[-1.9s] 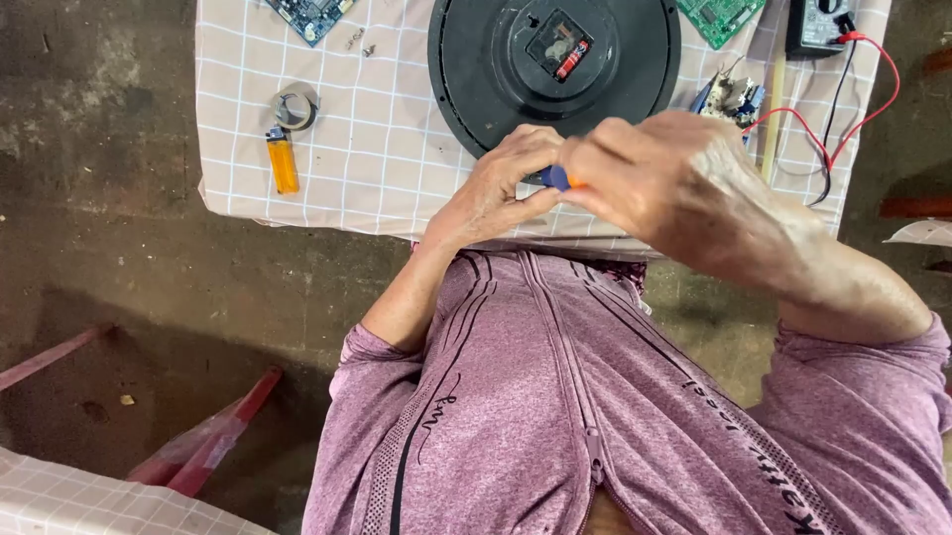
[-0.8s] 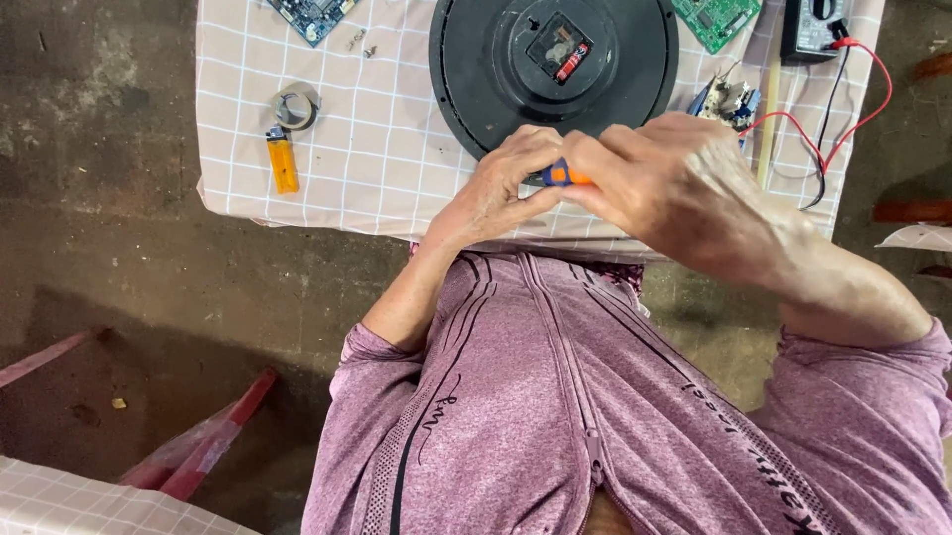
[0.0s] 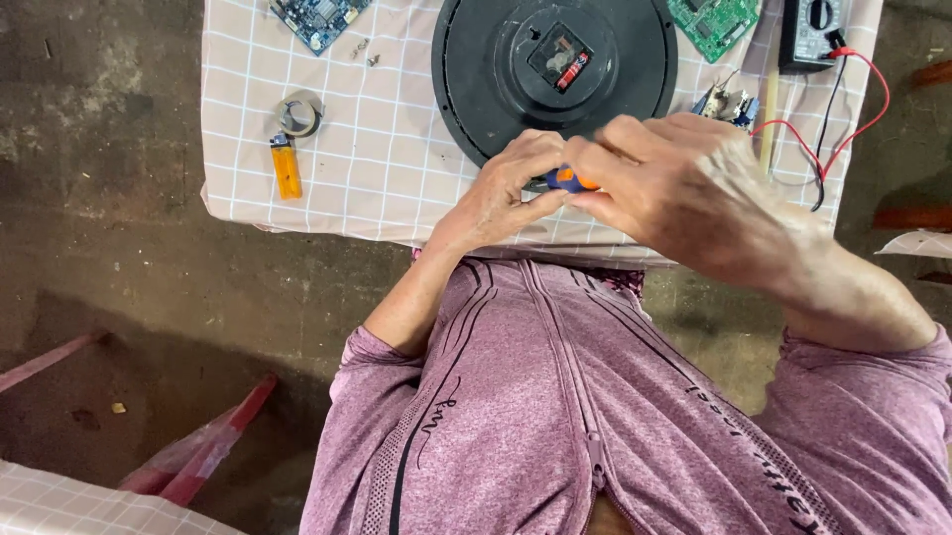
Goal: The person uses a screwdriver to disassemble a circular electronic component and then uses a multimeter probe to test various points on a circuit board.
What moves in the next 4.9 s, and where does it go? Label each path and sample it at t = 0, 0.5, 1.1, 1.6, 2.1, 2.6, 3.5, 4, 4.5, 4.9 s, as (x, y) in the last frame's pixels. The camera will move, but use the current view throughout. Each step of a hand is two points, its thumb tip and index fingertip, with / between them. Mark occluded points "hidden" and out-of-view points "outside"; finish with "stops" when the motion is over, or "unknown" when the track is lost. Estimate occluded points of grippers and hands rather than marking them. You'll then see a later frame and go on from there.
right hand: (565, 192)/(587, 161) (608, 174)/(568, 166) (576, 183)/(581, 157) (589, 177)/(574, 155) (562, 193)/(605, 161) (585, 202)/(593, 149) (607, 173)/(582, 163) (601, 185)/(595, 151) (582, 190)/(611, 170) (611, 156)/(590, 148)

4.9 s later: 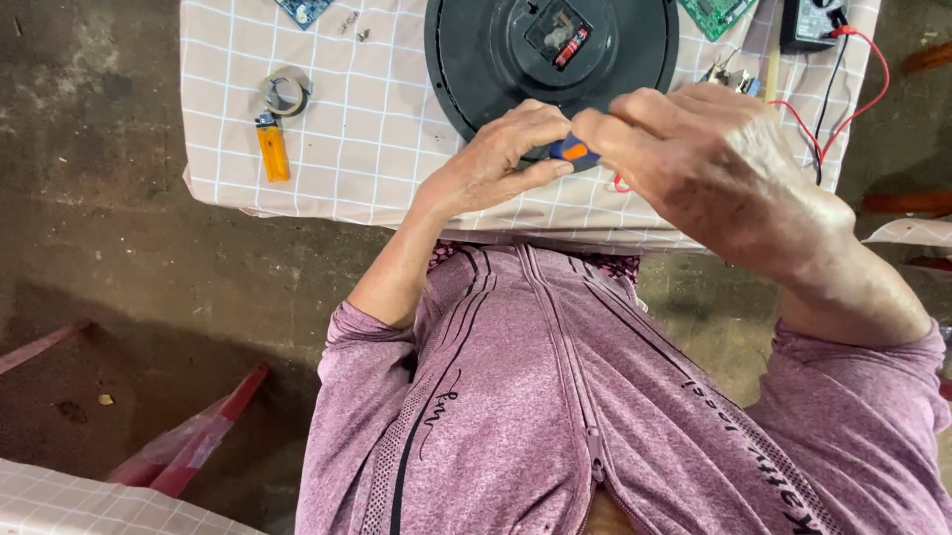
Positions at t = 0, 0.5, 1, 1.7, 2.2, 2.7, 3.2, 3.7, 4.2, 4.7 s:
right hand: (615, 134)/(594, 126) (592, 150)/(603, 130) (570, 153)/(628, 141) (607, 123)/(572, 135) (554, 169)/(614, 148) (562, 172)/(620, 147) (626, 128)/(562, 131) (572, 163)/(593, 137) (559, 167)/(610, 144) (569, 178)/(601, 128)

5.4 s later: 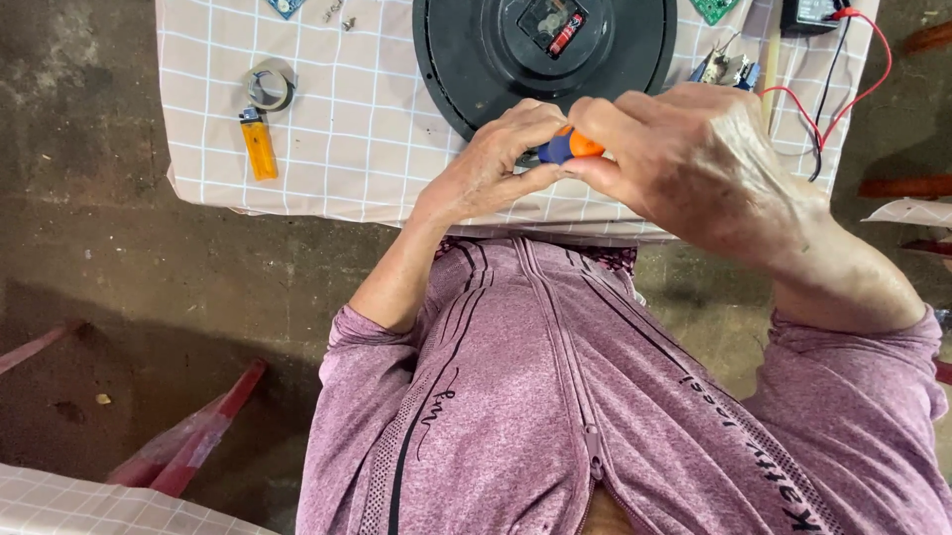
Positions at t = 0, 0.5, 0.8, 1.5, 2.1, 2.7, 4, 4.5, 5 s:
right hand: (558, 166)/(596, 131) (562, 165)/(594, 118) (565, 153)/(612, 126) (596, 131)/(566, 127) (548, 159)/(624, 142) (616, 121)/(559, 120) (564, 170)/(611, 141) (562, 153)/(603, 123) (585, 165)/(572, 115)

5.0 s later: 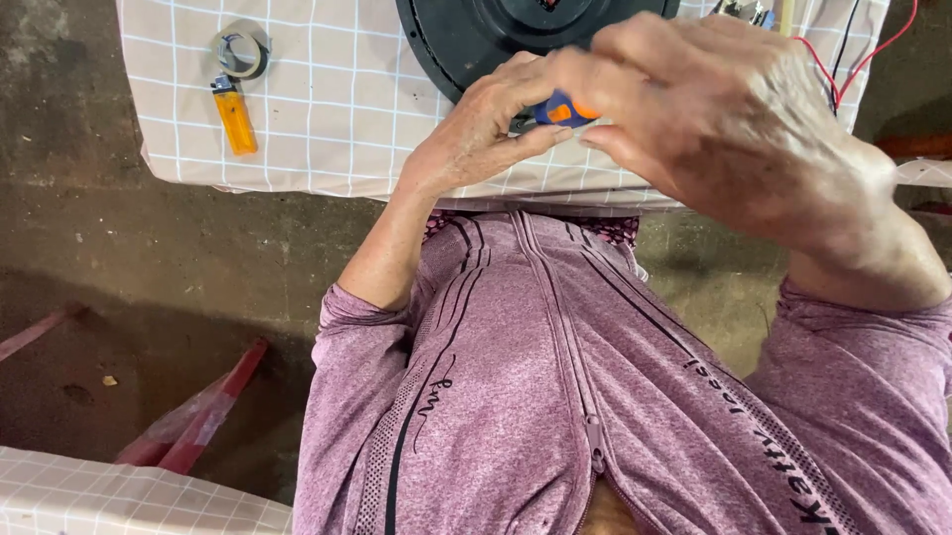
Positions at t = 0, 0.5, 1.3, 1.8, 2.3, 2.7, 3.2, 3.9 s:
blue and orange screwdriver: (561, 110) (552, 109) (553, 118) (558, 107) (548, 109) (540, 124) (527, 127) (532, 132)
left hand: (574, 131)/(584, 100) (570, 127)/(579, 99) (567, 131)/(573, 116) (566, 130)/(584, 95) (556, 129)/(567, 108) (544, 153)/(553, 123) (532, 152)/(518, 136) (542, 138)/(549, 125)
right hand: (583, 130)/(567, 74) (569, 100)/(538, 77) (559, 129)/(571, 93) (542, 123)/(587, 87) (567, 109)/(546, 82) (539, 131)/(535, 94) (528, 133)/(519, 90) (595, 113)/(533, 119)

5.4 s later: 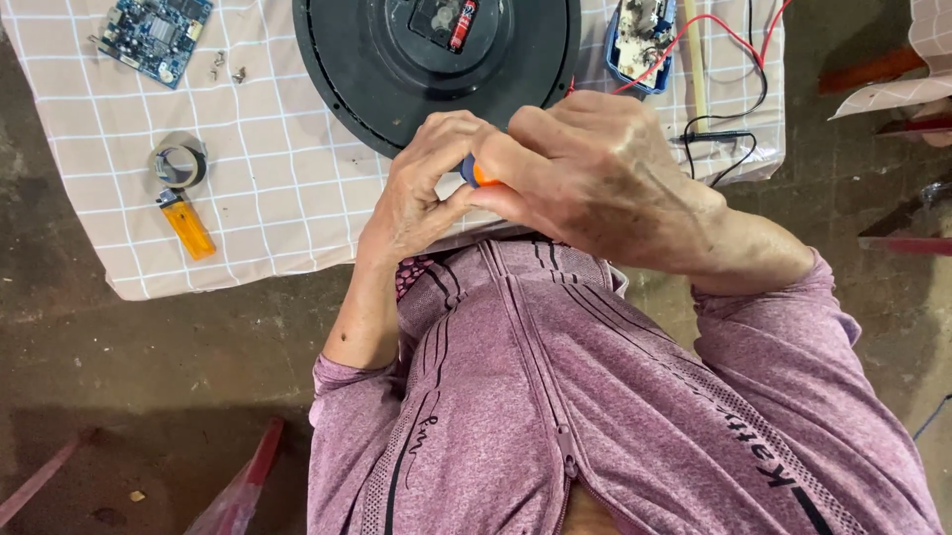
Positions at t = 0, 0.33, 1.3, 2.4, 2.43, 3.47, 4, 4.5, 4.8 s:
blue and orange screwdriver: (474, 171) (478, 166) (490, 157) (485, 157) (483, 164) (484, 159) (468, 180) (477, 158) (471, 159)
left hand: (480, 195)/(495, 149) (489, 180)/(491, 153) (502, 169)/(494, 152) (493, 185)/(503, 147) (494, 180)/(498, 151) (496, 189)/(507, 140) (489, 175)/(491, 153) (485, 192)/(502, 140) (480, 173)/(495, 142)
right hand: (458, 182)/(507, 163) (475, 159)/(502, 155) (500, 143)/(468, 146) (491, 179)/(496, 131) (496, 168)/(484, 136) (461, 189)/(511, 146) (484, 139)/(448, 151) (452, 182)/(504, 145) (460, 161)/(486, 134)

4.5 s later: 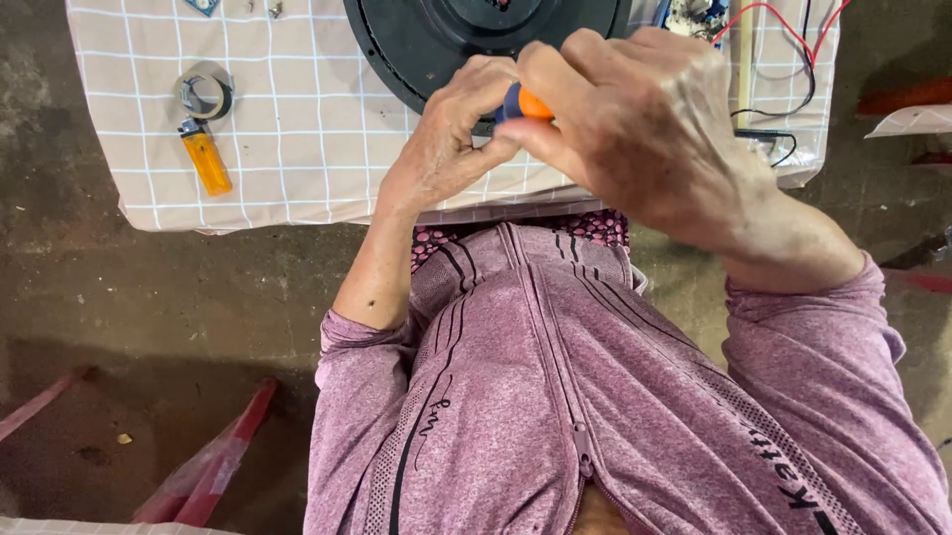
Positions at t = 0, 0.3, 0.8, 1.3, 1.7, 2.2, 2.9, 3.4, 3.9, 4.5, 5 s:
left hand: (523, 140)/(544, 93) (516, 127)/(536, 95) (525, 131)/(530, 105) (534, 125)/(531, 90) stops
right hand: (488, 128)/(551, 89) (500, 104)/(534, 73) (533, 119)/(496, 83) (521, 103)/(534, 72) (533, 86)/(533, 80) (504, 123)/(550, 64) (494, 123)/(546, 72) (503, 134)/(555, 72) (534, 111)/(520, 71) (549, 102)/(539, 71) (530, 109)/(554, 80)

